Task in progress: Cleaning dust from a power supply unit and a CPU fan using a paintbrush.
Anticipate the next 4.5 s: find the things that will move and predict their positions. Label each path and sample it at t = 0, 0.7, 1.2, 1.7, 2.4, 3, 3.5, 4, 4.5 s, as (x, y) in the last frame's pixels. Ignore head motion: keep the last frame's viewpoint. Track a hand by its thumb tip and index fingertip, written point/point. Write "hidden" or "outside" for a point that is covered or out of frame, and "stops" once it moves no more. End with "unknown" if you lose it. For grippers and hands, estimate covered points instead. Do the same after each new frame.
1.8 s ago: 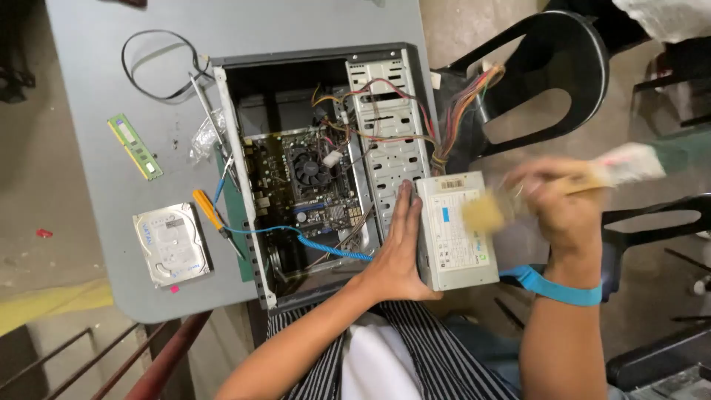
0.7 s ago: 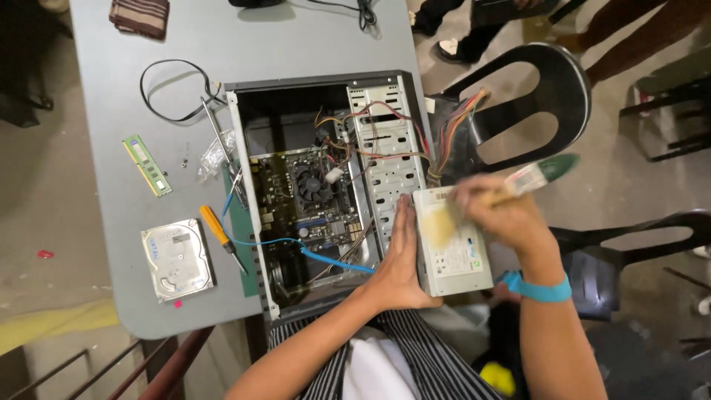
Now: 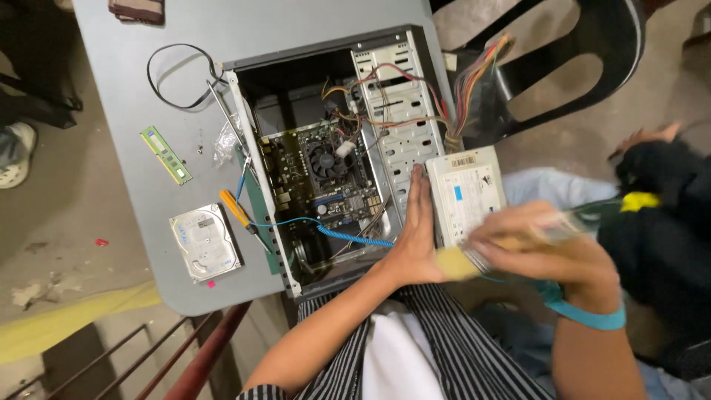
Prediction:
grey power supply unit with cables: (467, 202) (459, 209) (459, 211) (461, 220) (460, 195) (460, 204) (461, 195) (456, 192) (439, 207)
wooden paintbrush with green tip: (528, 237) (604, 221) (610, 173) (524, 187) (515, 234) (589, 243) (591, 236) (614, 228) (594, 174)
left hand: (474, 273)/(423, 181) (465, 279)/(412, 177) (457, 275)/(412, 178) (494, 241)/(435, 150) (450, 255)/(409, 173) (471, 269)/(414, 195) (469, 263)/(418, 190) (458, 267)/(397, 193) (413, 259)/(386, 183)
right hand: (471, 253)/(470, 246) (549, 216)/(532, 222) (600, 143)/(594, 132) (511, 174)/(505, 160) (507, 229)/(506, 213) (557, 217)/(552, 217) (538, 223)/(530, 201) (586, 219)/(602, 209) (559, 161)/(552, 151)

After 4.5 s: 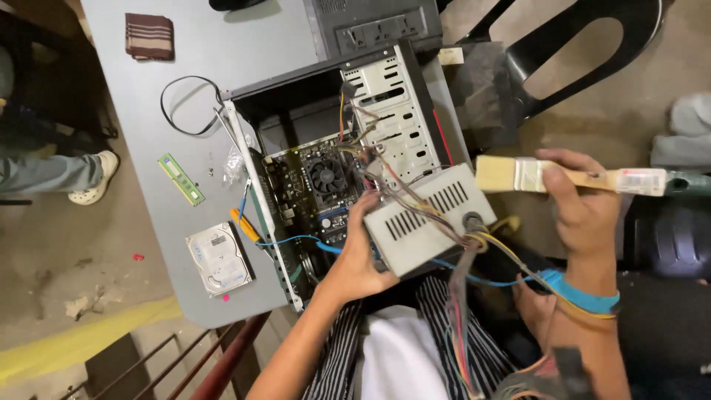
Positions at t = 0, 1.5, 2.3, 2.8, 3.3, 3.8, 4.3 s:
grey power supply unit with cables: (429, 220) (424, 219) (417, 221) (421, 218) (417, 219) (414, 217) (413, 230)
wooden paintbrush with green tip: (589, 179) (573, 202) (504, 193) (488, 200) (465, 200) (443, 214) (441, 189)
left hand: (406, 272)/(375, 199) (402, 270)/(393, 251) (399, 266)/(398, 256) stops
right hand: (550, 167)/(544, 157) (519, 188)/(515, 173) (459, 202)/(458, 187) (444, 219)/(439, 215) (429, 231)/(421, 229) (405, 239)/(398, 237) (403, 201)/(404, 212)

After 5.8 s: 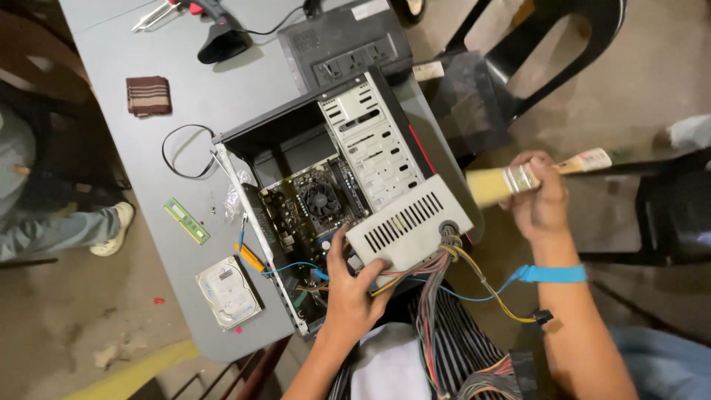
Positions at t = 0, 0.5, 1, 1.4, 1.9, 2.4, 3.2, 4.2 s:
grey power supply unit with cables: (408, 228) (411, 225) (428, 213) (416, 201) (423, 233) (398, 191) (371, 191) (291, 202)
wooden paintbrush with green tip: (553, 170) (530, 197) (520, 198) (571, 203) (583, 172) (589, 227) (576, 187) (549, 198)
left hand: (394, 276)/(385, 264) (395, 277)/(365, 228) (413, 262)/(389, 196) (389, 268)/(345, 210) (402, 289)/(356, 218) (374, 226)/(335, 200) (346, 228)/(349, 213) (243, 267)/(259, 239)
right hand: (533, 162)/(522, 164) (499, 191)/(491, 190) (501, 191)/(494, 174) (544, 194)/(525, 187) (555, 163)/(538, 155) (566, 208)/(564, 187) (542, 159)/(539, 153) (550, 189)/(514, 177)

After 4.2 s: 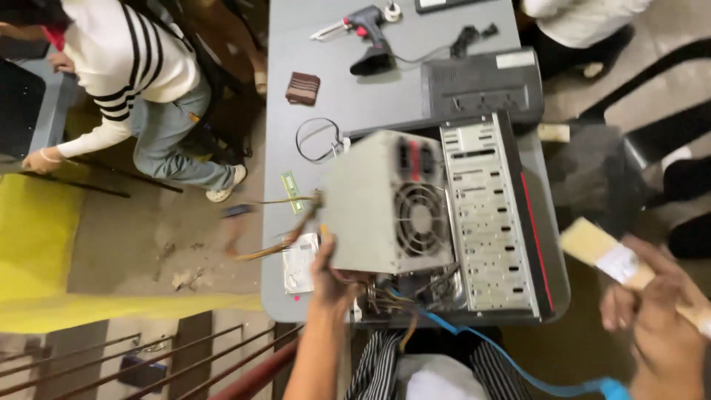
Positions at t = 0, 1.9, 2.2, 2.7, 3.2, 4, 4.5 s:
grey power supply unit with cables: (387, 203) (382, 88) stops
wooden paintbrush with green tip: (655, 283) hidden (440, 194) (529, 277) (573, 303) (658, 266) hidden
left hand: (332, 240)/(348, 224) (368, 141)/(336, 141) (346, 146)/(343, 150) (331, 149)/(325, 155) (342, 137)/(330, 140) (412, 296)/(409, 263) (357, 279)/(348, 286)
right hand: (660, 272)/(619, 252) (694, 209)/(650, 202) (412, 185)/(428, 170) (502, 275)/(515, 262) (565, 301)/(556, 292) (702, 271)/(679, 281) unknown

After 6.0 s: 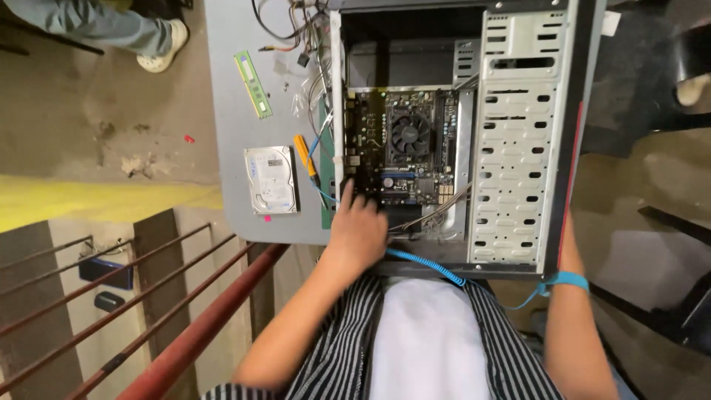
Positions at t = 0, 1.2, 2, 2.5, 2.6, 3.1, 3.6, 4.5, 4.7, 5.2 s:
left hand: (390, 238)/(378, 217) (329, 263)/(331, 245) (337, 204)/(336, 189) (404, 106)/(401, 112) (405, 109)/(400, 114) (442, 100)/(426, 103) (387, 138)/(373, 123) (420, 111)/(413, 107) (419, 113)/(416, 103) (426, 107)/(417, 100)
right hand: (552, 203)/(555, 192) (450, 252)/(445, 242) (449, 236)/(457, 234) (411, 166)/(445, 154) (399, 156)/(445, 137) (399, 157)/(424, 139) (410, 146)/(431, 132) (402, 150)/(436, 132) (391, 157)/(437, 130) (387, 158)/(432, 132)

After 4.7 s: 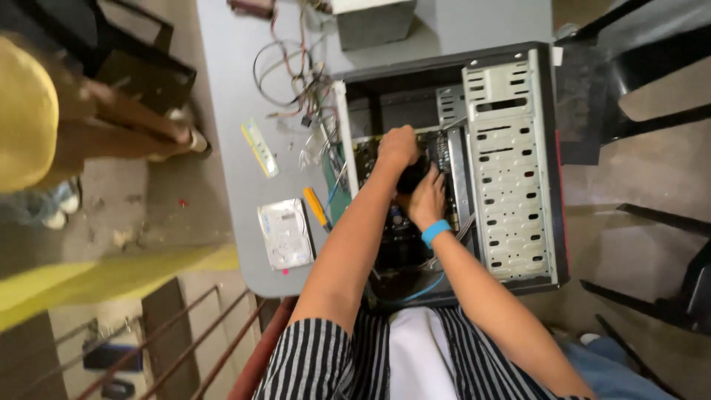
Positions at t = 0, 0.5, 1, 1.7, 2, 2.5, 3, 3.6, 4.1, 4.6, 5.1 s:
wooden paintbrush with green tip: hidden hidden hidden hidden hidden hidden hidden (646, 223) (606, 204) outside outside
black CPU fan: (412, 176) (409, 173) (411, 181) (417, 178) (417, 180) (426, 182) (470, 225) (520, 204) (505, 206) (532, 214) (524, 227)
left hand: (413, 152)/(408, 144) (419, 146)/(409, 141) (413, 157)/(409, 162) (425, 180)/(401, 154) (425, 187)/(400, 171) (427, 168)/(410, 163) (450, 229)/(486, 184) (528, 204)/(533, 172) (507, 215)/(505, 178) (514, 209)/(537, 167) (508, 193)/(544, 193)
right hand: (395, 195)/(431, 165) (391, 196)/(428, 167) (393, 202)/(429, 168) (398, 202)/(434, 172) (403, 212)/(436, 172) (410, 210)/(446, 168) (485, 244)/(496, 207) outside (560, 212)/(563, 211) outside (681, 292)/(670, 279)

